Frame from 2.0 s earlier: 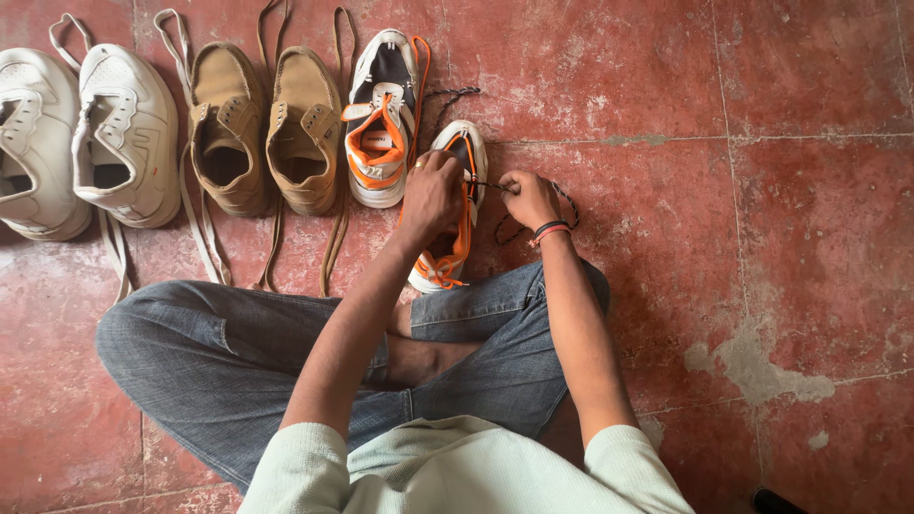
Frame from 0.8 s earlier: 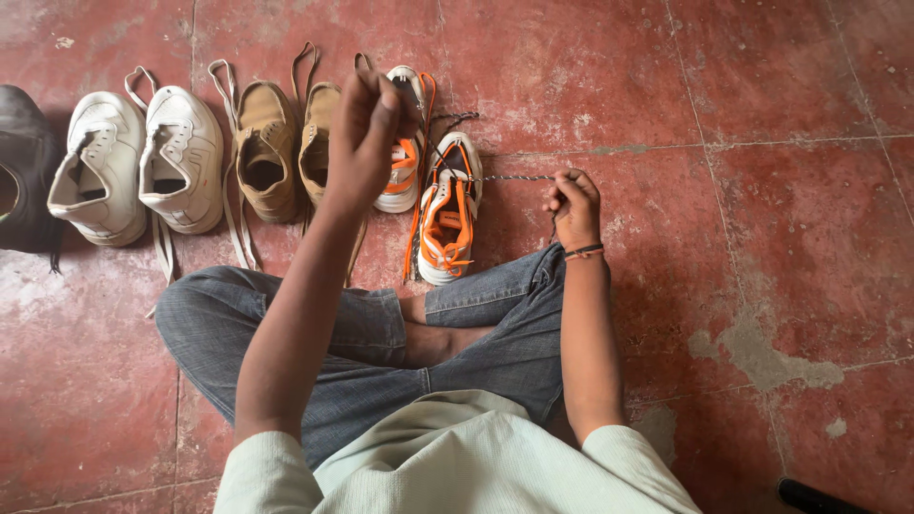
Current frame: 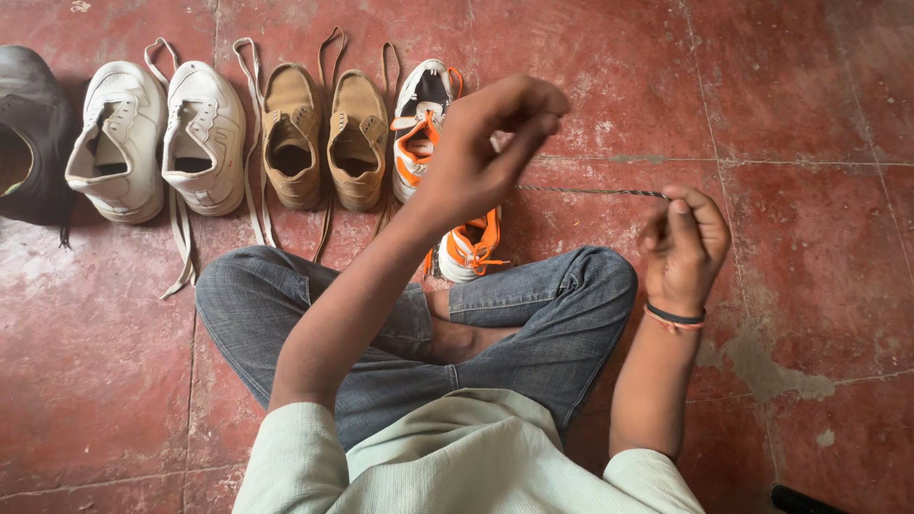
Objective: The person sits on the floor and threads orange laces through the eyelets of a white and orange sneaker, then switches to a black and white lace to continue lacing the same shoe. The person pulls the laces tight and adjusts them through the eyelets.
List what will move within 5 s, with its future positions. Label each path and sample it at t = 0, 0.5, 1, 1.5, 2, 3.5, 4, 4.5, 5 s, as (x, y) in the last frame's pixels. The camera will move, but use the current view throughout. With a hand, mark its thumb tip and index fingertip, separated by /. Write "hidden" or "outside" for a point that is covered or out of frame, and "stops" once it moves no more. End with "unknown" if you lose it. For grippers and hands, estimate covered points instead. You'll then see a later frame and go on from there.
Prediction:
white and orange sneaker: (468, 233) (468, 233) (494, 174) (501, 169) (502, 163) (497, 166) (498, 184) stops
black and white lace: (586, 190) (572, 176) (623, 114) (549, 105) (543, 115) (541, 127) (525, 115) (599, 155) (650, 143)
left hand: (550, 126)/(555, 109) (602, 127)/(614, 107) (498, 183)/(491, 150) (492, 146)/(490, 145) (475, 144)/(481, 139) (486, 136)/(486, 140) (489, 86)/(484, 84) outside (577, 1)/(569, 20)
right hand: (679, 205)/(672, 194) (610, 138)/(598, 119) (739, 84)/(737, 84) (521, 120)/(520, 122) (500, 140)/(500, 138) (498, 145)/(501, 138) (550, 121)/(555, 120) (671, 136)/(669, 120) (719, 108)/(707, 94)

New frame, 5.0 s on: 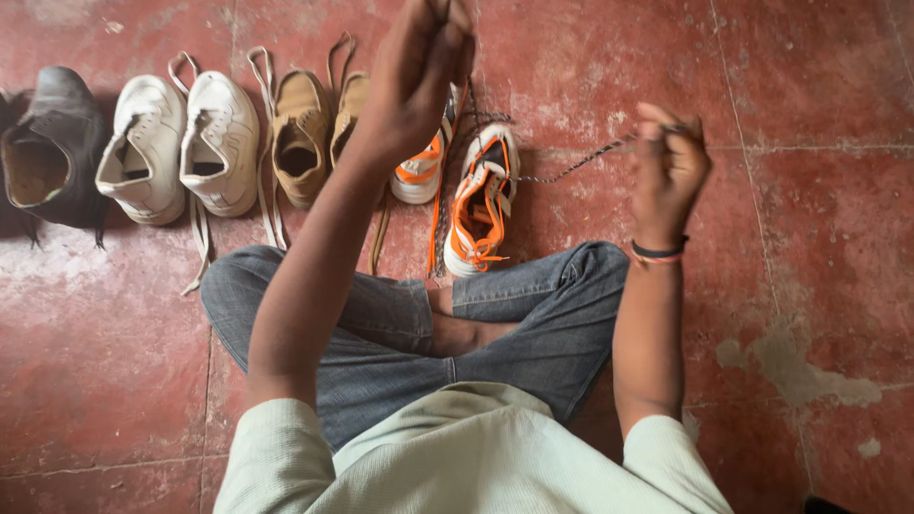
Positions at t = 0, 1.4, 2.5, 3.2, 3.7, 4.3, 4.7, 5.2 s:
black and white lace: (574, 166) (603, 141) (533, 119) (570, 104) (535, 113) (561, 134) (540, 202) (502, 184)
left hand: (461, 35)/(460, 54) (521, 73)/(533, 80) (572, 45)/(579, 33) (541, 45)/(546, 33) (558, 47)/(562, 42) (490, 27)/(503, 26) (439, 97)/(447, 78) (486, 198)/(470, 181)
right hand: (649, 125)/(641, 111) (629, 104)/(624, 117) (575, 55)/(573, 66) (665, 8)/(657, 31) (573, 50)/(580, 63) (674, 63)/(666, 70) (578, 152)/(578, 151) (495, 185)/(494, 182)

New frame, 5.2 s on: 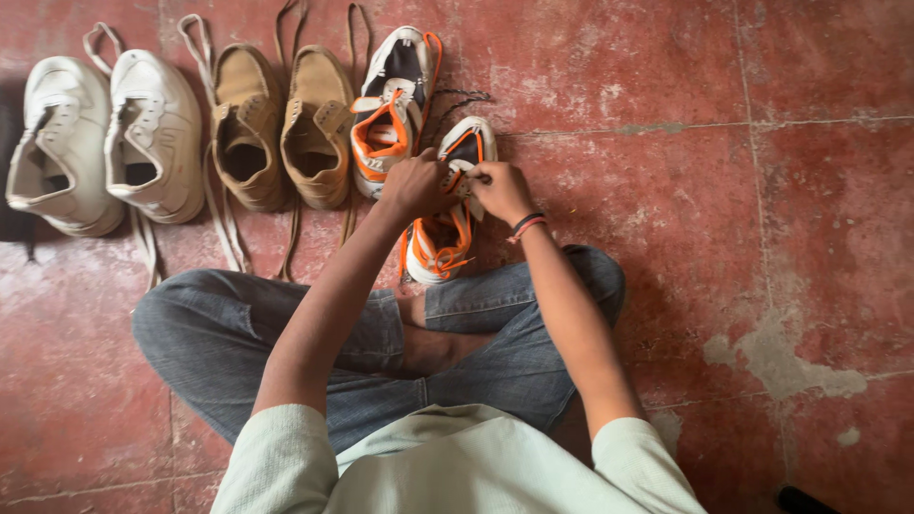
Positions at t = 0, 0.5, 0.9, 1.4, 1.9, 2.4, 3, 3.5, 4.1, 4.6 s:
black and white lace: (478, 178) (532, 206) (532, 204) (532, 205) (532, 202) (529, 202) (532, 198) (530, 199) (527, 197) (523, 194)
left hand: (458, 201)/(439, 178) (448, 176)/(444, 177) (450, 177)/(448, 172) (451, 185)/(455, 173) (450, 184)/(454, 173) (450, 189)/(453, 174) (452, 198)/(457, 179) (447, 190)/(448, 172) (451, 197)/(454, 179) (456, 203)/(458, 186)

